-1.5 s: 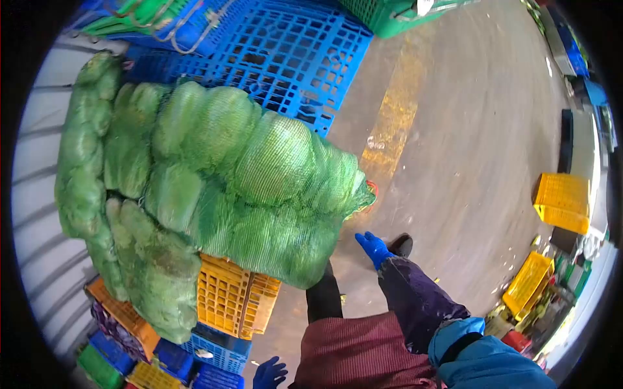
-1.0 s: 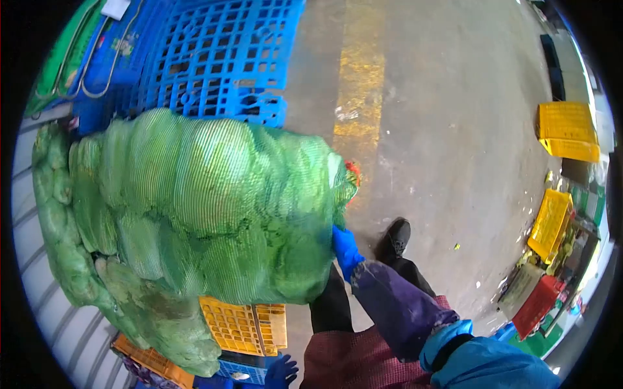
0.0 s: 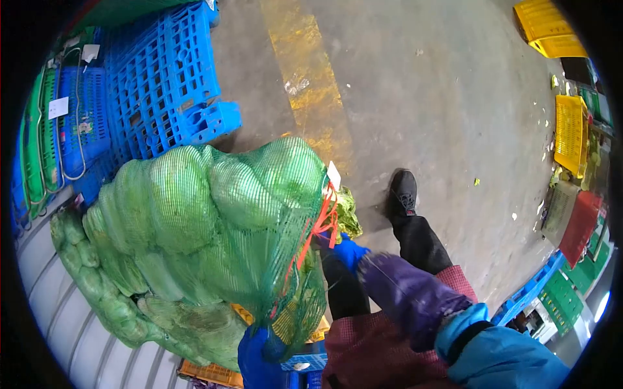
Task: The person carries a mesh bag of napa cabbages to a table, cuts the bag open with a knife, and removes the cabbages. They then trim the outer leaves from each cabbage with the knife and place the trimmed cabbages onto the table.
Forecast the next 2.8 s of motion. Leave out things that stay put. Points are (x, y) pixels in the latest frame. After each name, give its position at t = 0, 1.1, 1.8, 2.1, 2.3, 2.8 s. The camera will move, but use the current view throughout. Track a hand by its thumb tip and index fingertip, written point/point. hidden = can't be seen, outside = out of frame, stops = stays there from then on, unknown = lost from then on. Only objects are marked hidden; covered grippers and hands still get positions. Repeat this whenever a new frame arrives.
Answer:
green mesh bag of napa cabbages: (214, 229) (309, 226) (347, 181) (343, 187) (343, 188) (343, 193)
left hand: (255, 332)/(263, 325) outside (493, 224)/(486, 226) (367, 179)/(371, 168) (220, 145)/(212, 144) (224, 142)/(241, 150)
right hand: (328, 235)/(325, 231) (442, 325)/(431, 303) (488, 212)/(477, 208) (475, 202)/(465, 201) (473, 201)/(466, 201) (464, 187)/(464, 191)

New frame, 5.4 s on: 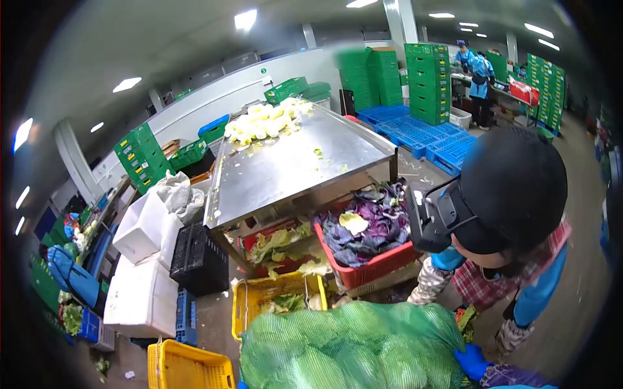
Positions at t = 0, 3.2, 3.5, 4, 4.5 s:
left hand: (240, 385)/(248, 387) (432, 354)/(431, 362) outside unknown
right hand: (456, 353)/(457, 352) outside outside outside unknown

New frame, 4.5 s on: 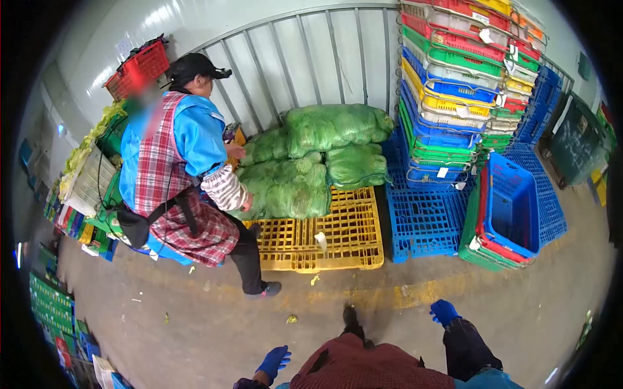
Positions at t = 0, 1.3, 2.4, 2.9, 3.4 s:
left hand: (284, 350)/(288, 348) (293, 123)/(297, 126) unknown
right hand: (432, 309)/(432, 312) (387, 136)/(387, 137) unknown

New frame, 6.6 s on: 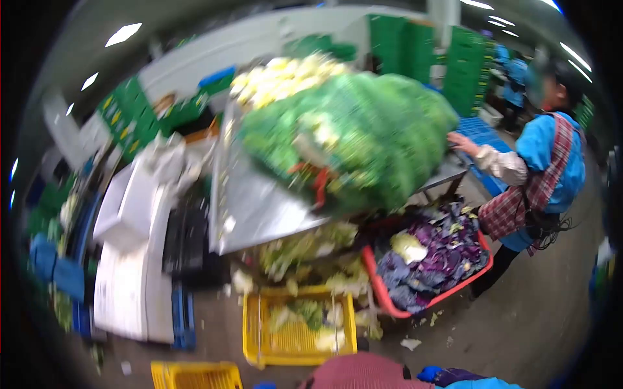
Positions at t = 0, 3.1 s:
yellow plastic crate: (195, 376) (195, 340)
left hand: (272, 378)/(272, 378) (132, 344)/(134, 350)
right hand: (416, 377)/(421, 377) (301, 344)/(302, 345)

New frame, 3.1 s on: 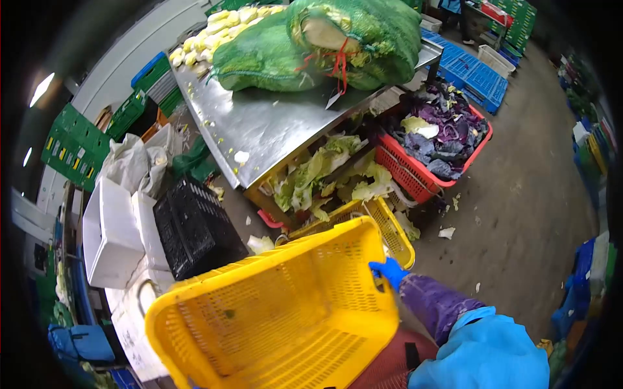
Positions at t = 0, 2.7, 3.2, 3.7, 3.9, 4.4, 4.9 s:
yellow plastic crate: (277, 311) (283, 101) stops

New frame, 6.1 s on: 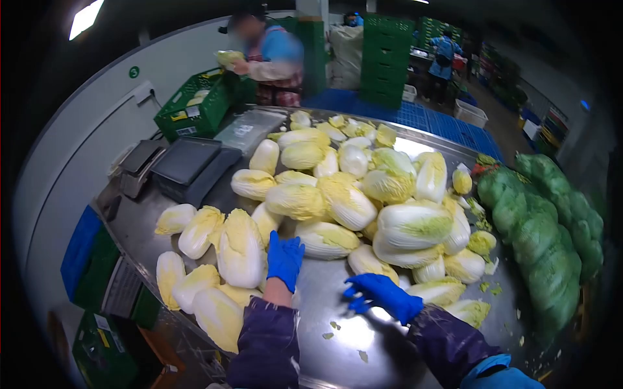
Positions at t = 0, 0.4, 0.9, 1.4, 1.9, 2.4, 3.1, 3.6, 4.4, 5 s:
knife: (470, 334) (470, 334) (470, 334) (470, 334) (470, 334) (468, 330) (581, 271) (562, 220) (574, 263) (577, 324)
trimmed cabbage with green tip: (465, 314) (465, 314) (463, 316) (442, 313) (348, 301) (402, 248) (402, 248) (402, 248) hidden hidden
trimmed pale cabbage: (433, 293) (433, 293) (433, 293) (421, 297) (303, 323) (321, 329) hidden hidden hidden hidden
large green-white trimmed cabbage: (414, 225) (414, 225) (414, 225) (414, 225) (376, 244) (391, 246) hidden hidden hidden hidden
trimmed yellow cabbage: (219, 316) (219, 315) (218, 308) (224, 300) (221, 296) (222, 300) hidden hidden hidden hidden
left hand: (270, 235)/(284, 240) (278, 336)/(249, 317) (259, 328)/(217, 321) (251, 319)/(219, 308) (252, 320)/(221, 306) (270, 326)/(226, 314) (498, 338)/(496, 319) (565, 284)/(570, 266) (564, 283)/(571, 265) (561, 287)/(568, 270)
right hand: (363, 279)/(352, 283) (450, 343)/(452, 328) (474, 319)/(488, 309) (452, 305)/(458, 291) (361, 291)/(364, 280) (463, 350)/(476, 336) (581, 286)/(582, 284) (569, 229)/(568, 228) (581, 271)/(581, 270) unknown

